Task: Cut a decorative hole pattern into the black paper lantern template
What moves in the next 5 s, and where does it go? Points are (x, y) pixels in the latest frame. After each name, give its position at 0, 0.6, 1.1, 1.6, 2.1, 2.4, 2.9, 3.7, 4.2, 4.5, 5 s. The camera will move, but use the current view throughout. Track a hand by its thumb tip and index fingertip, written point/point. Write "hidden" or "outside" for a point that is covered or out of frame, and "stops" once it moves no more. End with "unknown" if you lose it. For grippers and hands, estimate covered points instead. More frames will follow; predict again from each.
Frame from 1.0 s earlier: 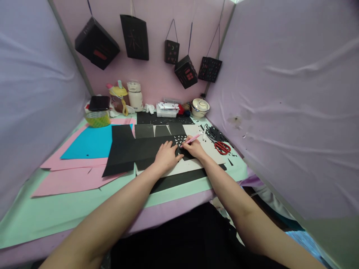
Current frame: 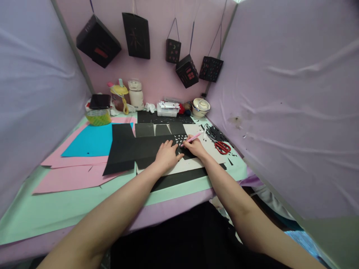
pink craft knife: (194, 137) (194, 138) (193, 138) (193, 138) (194, 138) (194, 138) (196, 137) (195, 138) (192, 144) stops

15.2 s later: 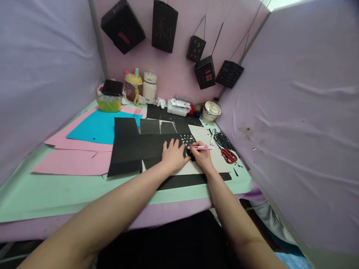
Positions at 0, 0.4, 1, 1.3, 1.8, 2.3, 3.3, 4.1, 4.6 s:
pink craft knife: (201, 148) (201, 147) (201, 151) (202, 152) (200, 153) (207, 143) (199, 144) stops
black paper lantern template: hidden hidden (154, 145) (154, 145) (154, 146) (159, 139) (160, 139) (160, 139) hidden
right hand: (192, 146)/(192, 148) (192, 146)/(192, 149) (192, 149)/(192, 151) (191, 149)/(191, 152) (190, 151)/(190, 153) (198, 142)/(197, 140) (193, 151)/(190, 149) stops

